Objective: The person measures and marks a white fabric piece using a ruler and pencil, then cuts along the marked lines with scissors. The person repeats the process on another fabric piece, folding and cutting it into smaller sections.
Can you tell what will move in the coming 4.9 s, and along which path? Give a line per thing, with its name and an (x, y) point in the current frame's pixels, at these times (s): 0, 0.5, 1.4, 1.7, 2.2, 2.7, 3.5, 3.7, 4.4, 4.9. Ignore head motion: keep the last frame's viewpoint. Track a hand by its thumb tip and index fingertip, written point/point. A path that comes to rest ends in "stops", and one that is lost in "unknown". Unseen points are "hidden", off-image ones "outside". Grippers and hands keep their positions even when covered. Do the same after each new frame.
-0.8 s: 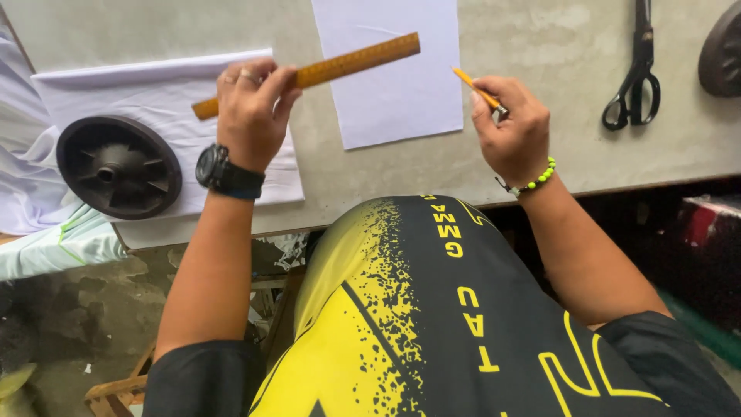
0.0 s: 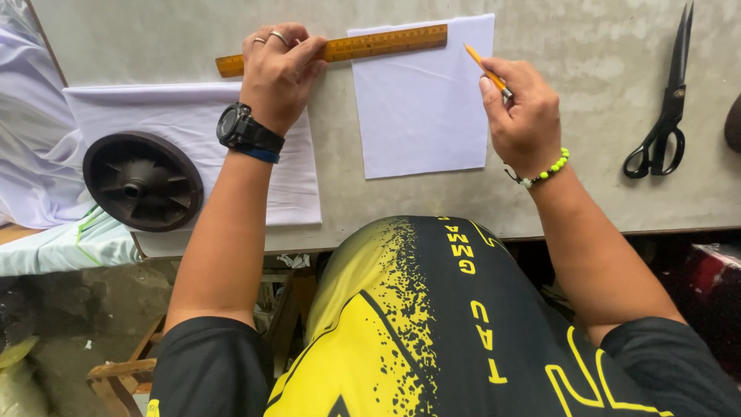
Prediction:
orange wooden ruler: (332, 50) (332, 50) (436, 97) (432, 97) (440, 95) (440, 95) (439, 94) (439, 94) (426, 126) (416, 109)
yellow pencil: (489, 72) (473, 62) (545, 104) (549, 112) (544, 106) (522, 93) (470, 85) (480, 202) (501, 210) (520, 221)
left hand: (318, 59)/(323, 46) (317, 56)/(325, 43) (435, 123)/(424, 122) (429, 150)/(428, 91) (436, 152)/(441, 82) (437, 152)/(441, 82) (437, 152)/(441, 81) (440, 153)/(441, 82) (438, 198)/(414, 205) (427, 188)/(414, 203)
right hand: (489, 80)/(484, 64) (474, 71)/(467, 56) (546, 111)/(543, 95) (550, 120)/(547, 105) (545, 114)/(541, 98) (521, 108)/(520, 81) (468, 115)/(463, 85) (483, 210)/(463, 188) (500, 226)/(496, 199) (516, 235)/(515, 211)

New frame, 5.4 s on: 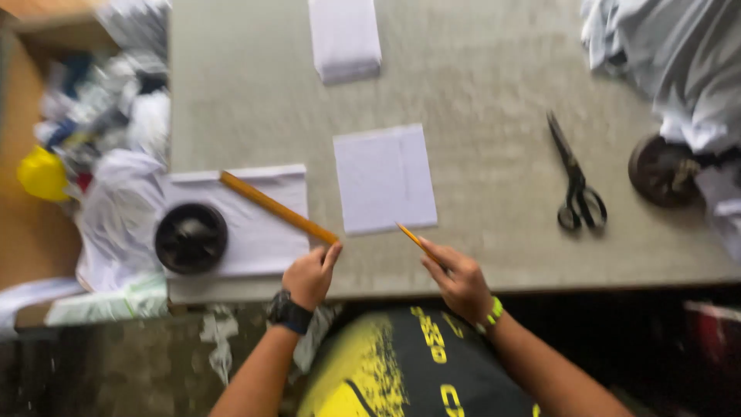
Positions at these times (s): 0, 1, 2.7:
orange wooden ruler: (280, 208) (264, 201) (264, 201)
black tailor scissors: (574, 176) (526, 216) (411, 250)
left hand: (345, 244)/(329, 265) (298, 158)/(301, 137) (375, 165)/(369, 163)
right hand: (423, 258)/(418, 238) (523, 264)/(526, 263) (411, 294)/(418, 299)

